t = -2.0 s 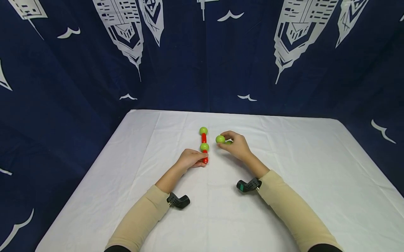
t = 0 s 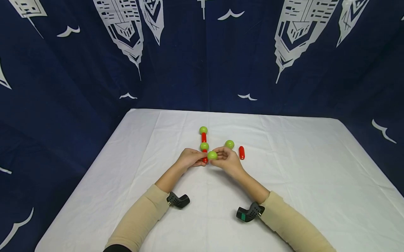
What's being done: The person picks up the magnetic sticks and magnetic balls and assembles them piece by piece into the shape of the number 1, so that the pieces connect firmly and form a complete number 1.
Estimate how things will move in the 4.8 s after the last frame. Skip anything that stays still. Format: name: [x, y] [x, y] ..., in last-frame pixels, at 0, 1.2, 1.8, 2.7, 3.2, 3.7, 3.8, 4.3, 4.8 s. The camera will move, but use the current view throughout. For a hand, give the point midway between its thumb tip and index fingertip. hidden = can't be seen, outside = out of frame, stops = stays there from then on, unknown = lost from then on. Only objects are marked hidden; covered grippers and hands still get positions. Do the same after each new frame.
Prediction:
green magnetic ball: [212, 155] [208, 167] [206, 166] [208, 165] [211, 162] [212, 162] [211, 161] [209, 160] [208, 160]
right hand: [216, 157] [211, 169] [211, 168] [212, 167] [214, 163] [213, 162] [213, 162] [215, 160] [224, 152]

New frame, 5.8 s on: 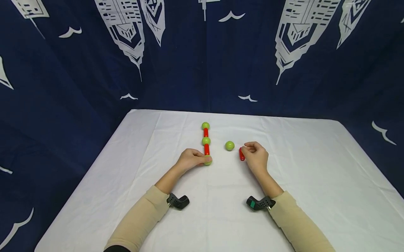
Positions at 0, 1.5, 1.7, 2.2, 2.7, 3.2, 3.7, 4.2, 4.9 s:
red magnetic stick: [242, 154] [232, 156] [229, 159] [220, 166] [213, 170] [210, 173] [209, 171] stops
right hand: [248, 147] [236, 154] [232, 156] [224, 164] [217, 169] [213, 171] [213, 170] [212, 176] [212, 177]

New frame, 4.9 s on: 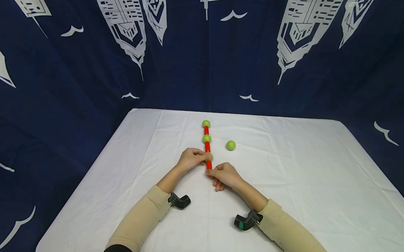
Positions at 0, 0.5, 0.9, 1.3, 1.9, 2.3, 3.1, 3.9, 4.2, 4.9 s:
left hand: [214, 157] [211, 157] [215, 164] [215, 165] [214, 161] stops
right hand: [213, 177] [214, 174] [213, 172] [213, 172] [216, 170] [223, 158] [237, 139] [234, 144] stops

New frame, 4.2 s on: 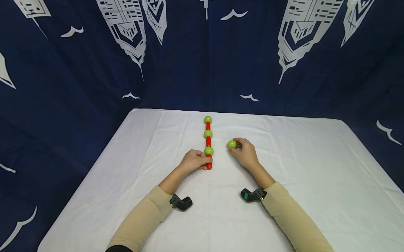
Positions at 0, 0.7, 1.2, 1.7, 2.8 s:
green magnetic ball: [232, 145] [232, 145] [227, 151] [222, 158] [211, 174]
right hand: [235, 144] [236, 145] [231, 152] [227, 158] [216, 175]

